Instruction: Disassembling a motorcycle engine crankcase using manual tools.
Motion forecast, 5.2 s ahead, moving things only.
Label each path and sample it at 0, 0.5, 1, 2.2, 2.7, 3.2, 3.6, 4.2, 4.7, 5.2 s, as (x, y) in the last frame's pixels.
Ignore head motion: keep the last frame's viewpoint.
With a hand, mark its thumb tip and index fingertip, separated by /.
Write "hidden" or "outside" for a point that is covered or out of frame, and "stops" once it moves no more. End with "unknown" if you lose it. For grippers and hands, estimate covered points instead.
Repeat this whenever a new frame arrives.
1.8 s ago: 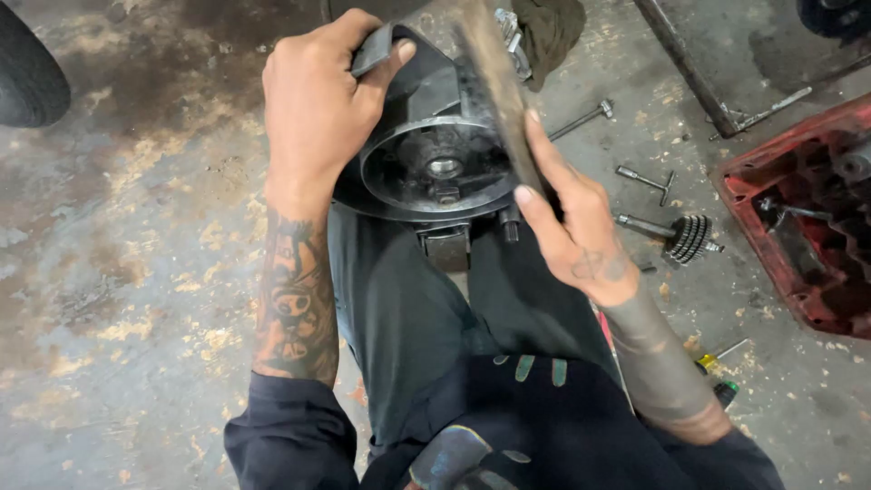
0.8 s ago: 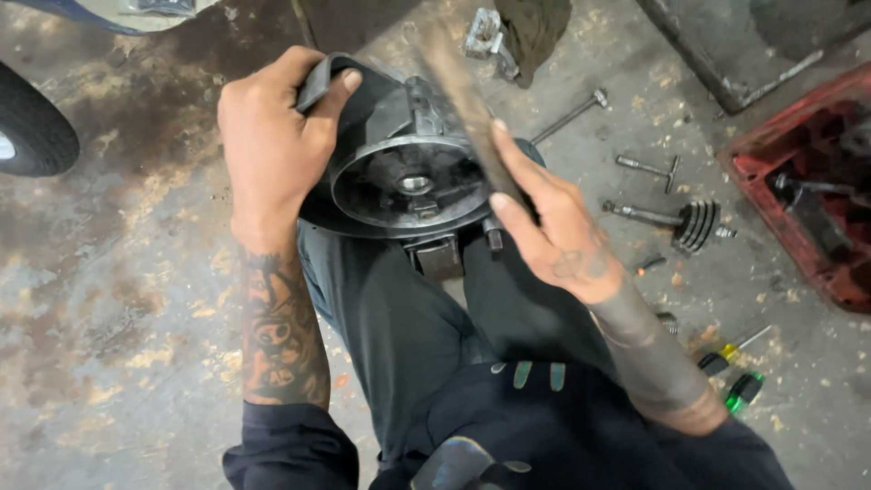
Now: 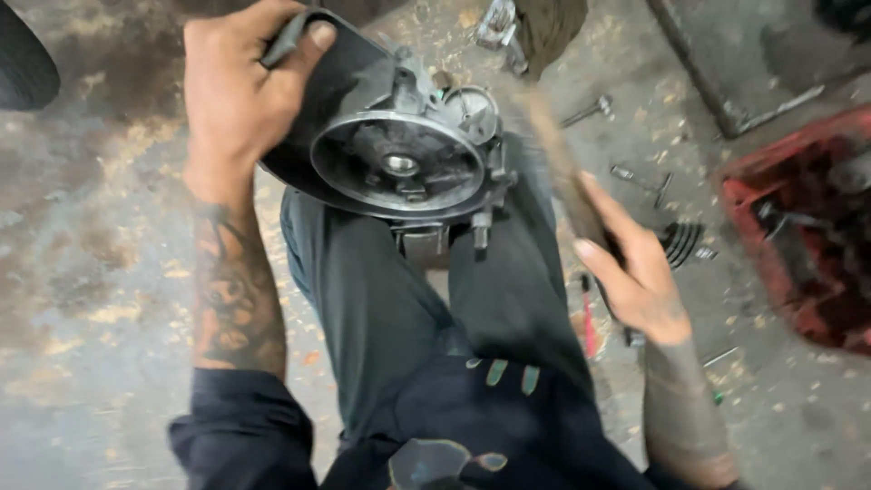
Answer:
grey metal crankcase half: (392, 143) (380, 175) (367, 175) (359, 185) (363, 187) (361, 186) (369, 179) (374, 177) stops
wooden-handled wire brush: (577, 204) (560, 248) (427, 130) (465, 175) (516, 246) (525, 269) (442, 168) (452, 173) (428, 122) (435, 114)
left hand: (318, 38)/(304, 14) (313, 57)/(279, 51) (319, 64)/(304, 54) (320, 95)/(301, 79) (316, 92)/(302, 79) (312, 90)/(299, 79) (324, 95)/(312, 77) (332, 86)/(315, 72) stops
right hand: (582, 252)/(586, 186) (560, 316)/(578, 242) (471, 213)/(464, 127) (489, 243)/(489, 169) (536, 313)/(538, 244) (550, 331)/(551, 266) (471, 245)/(470, 167) (478, 250)/(480, 176) (458, 191)/(457, 109) (463, 179)/(463, 99)

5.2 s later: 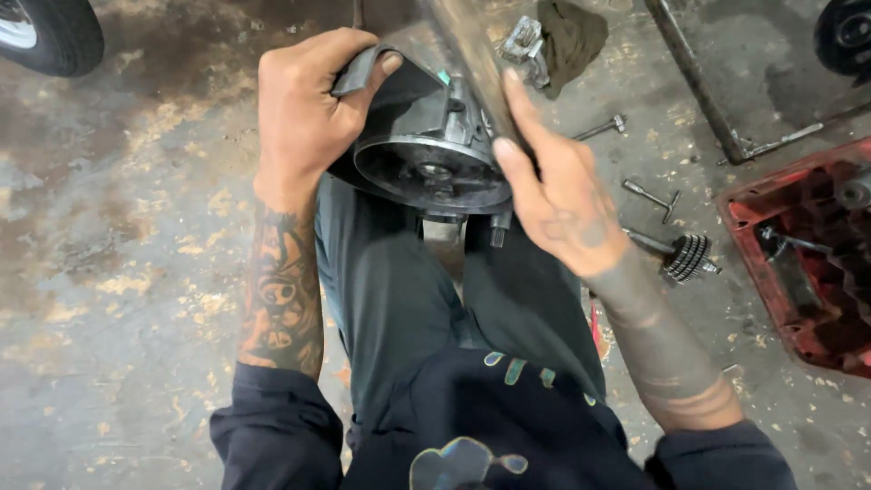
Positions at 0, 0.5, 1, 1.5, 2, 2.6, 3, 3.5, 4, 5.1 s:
grey metal crankcase half: (427, 150) (436, 143) (434, 160) (422, 171) (423, 143) (426, 134) (426, 140) (438, 136) (433, 137) (436, 145)
wooden-handled wire brush: (487, 88) (505, 119) (704, 188) (624, 242) (535, 163) (516, 179) (515, 177) (537, 175) (551, 134) (586, 79)
left hand: (392, 62)/(379, 46) (390, 56)/(377, 36) (380, 92)/(370, 76) (366, 116)/(354, 105) (367, 47)/(342, 51) (370, 40)/(348, 39) (379, 46)/(357, 44) (386, 53)/(363, 47) (377, 45)/(357, 44) (374, 46)/(355, 46)
right hand: (508, 153)/(515, 76) (524, 193)/(534, 115) (687, 273)/(726, 207) (612, 298)/(625, 256) (558, 134)/(551, 154) (523, 137)/(526, 132) (514, 132)/(524, 128) (542, 113)/(537, 115) (560, 82)/(570, 86) (587, 65)/(588, 68)

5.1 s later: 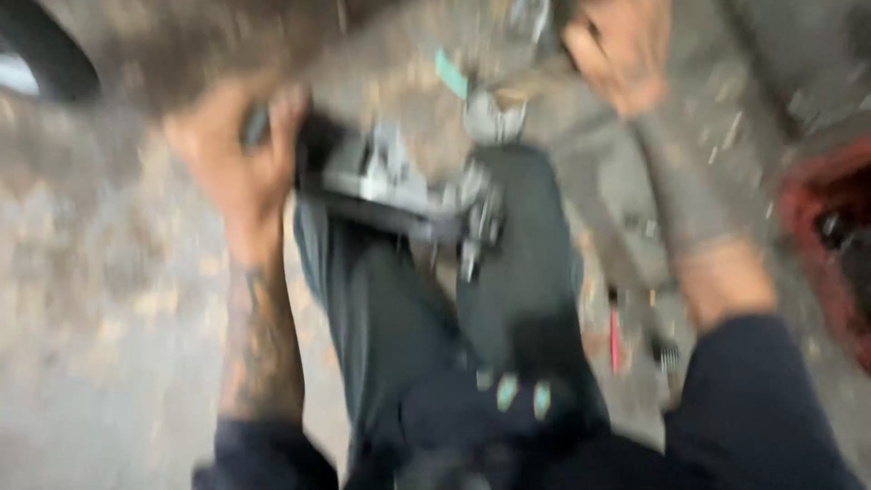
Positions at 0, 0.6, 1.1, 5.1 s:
grey metal crankcase half: (388, 177) (358, 201) (379, 197) hidden
wooden-handled wire brush: (572, 48) (611, 193) (526, 273) (561, 156)
left hand: (295, 79)/(275, 79) (231, 126)/(233, 119) (250, 106)/(232, 147) unknown
right hand: (572, 33)/(574, 33) (628, 202)/(626, 181) (537, 313)/(539, 267) (544, 173)/(601, 131)

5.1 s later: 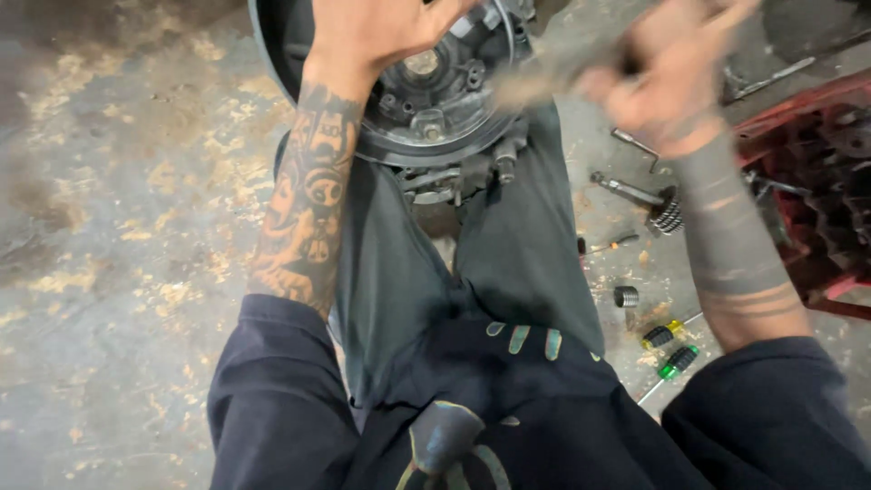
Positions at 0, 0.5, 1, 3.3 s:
wooden-handled wire brush: (585, 68) (532, 139) (523, 157) (517, 167)
right hand: (568, 86)/(625, 43) (552, 110)/(609, 52) (533, 149)/(575, 130) (546, 140)/(566, 171)

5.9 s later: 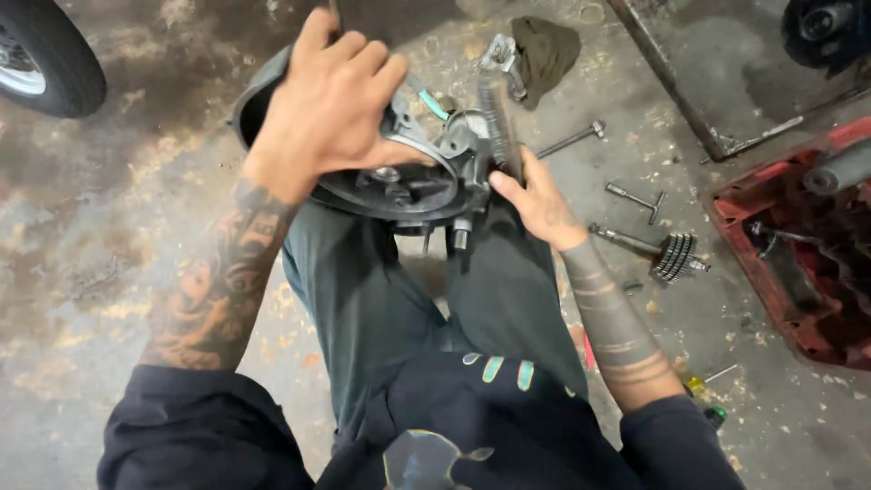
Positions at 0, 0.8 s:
grey metal crankcase half: (388, 161) (299, 123)
wooden-handled wire brush: (504, 143) (445, 59)
left hand: (433, 156)/(387, 72) (248, 18)/(166, 23)
right hand: (497, 180)/(496, 154) (437, 96)/(430, 83)

